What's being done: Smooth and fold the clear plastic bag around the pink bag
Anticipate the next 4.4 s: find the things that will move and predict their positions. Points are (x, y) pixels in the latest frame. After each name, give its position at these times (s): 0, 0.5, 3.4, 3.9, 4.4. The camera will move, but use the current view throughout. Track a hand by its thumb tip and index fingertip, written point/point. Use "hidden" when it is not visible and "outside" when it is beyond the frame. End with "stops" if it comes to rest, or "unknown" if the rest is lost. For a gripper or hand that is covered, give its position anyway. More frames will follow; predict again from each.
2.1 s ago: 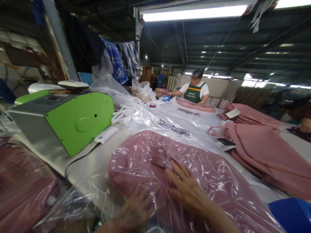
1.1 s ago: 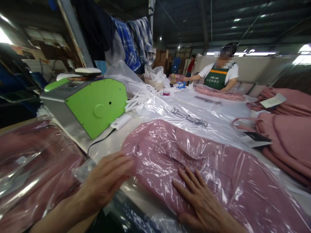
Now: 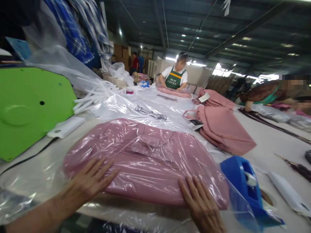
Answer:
clear plastic bag with pink bag inside: (148, 163) (147, 163) (147, 163) (140, 160) (142, 159)
left hand: (106, 181)/(120, 171) (92, 174)/(108, 164) (144, 172)/(139, 178) (148, 169)/(140, 177) (143, 173)/(150, 175)
right hand: (187, 197)/(181, 182) (222, 199)/(205, 184) (197, 211)/(195, 193) (267, 214)/(256, 212) (232, 185)/(230, 193)

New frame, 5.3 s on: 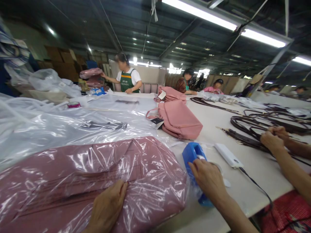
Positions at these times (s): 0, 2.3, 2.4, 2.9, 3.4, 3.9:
clear plastic bag with pink bag inside: (90, 191) (86, 202) (76, 205) (82, 203) (80, 204) (84, 203)

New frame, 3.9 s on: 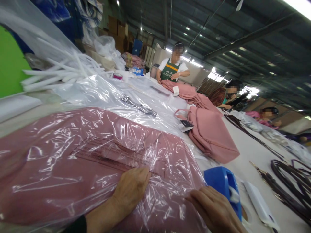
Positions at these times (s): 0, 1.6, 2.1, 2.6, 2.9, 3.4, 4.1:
clear plastic bag with pink bag inside: (112, 168) (114, 160) (112, 161) (108, 166) stops

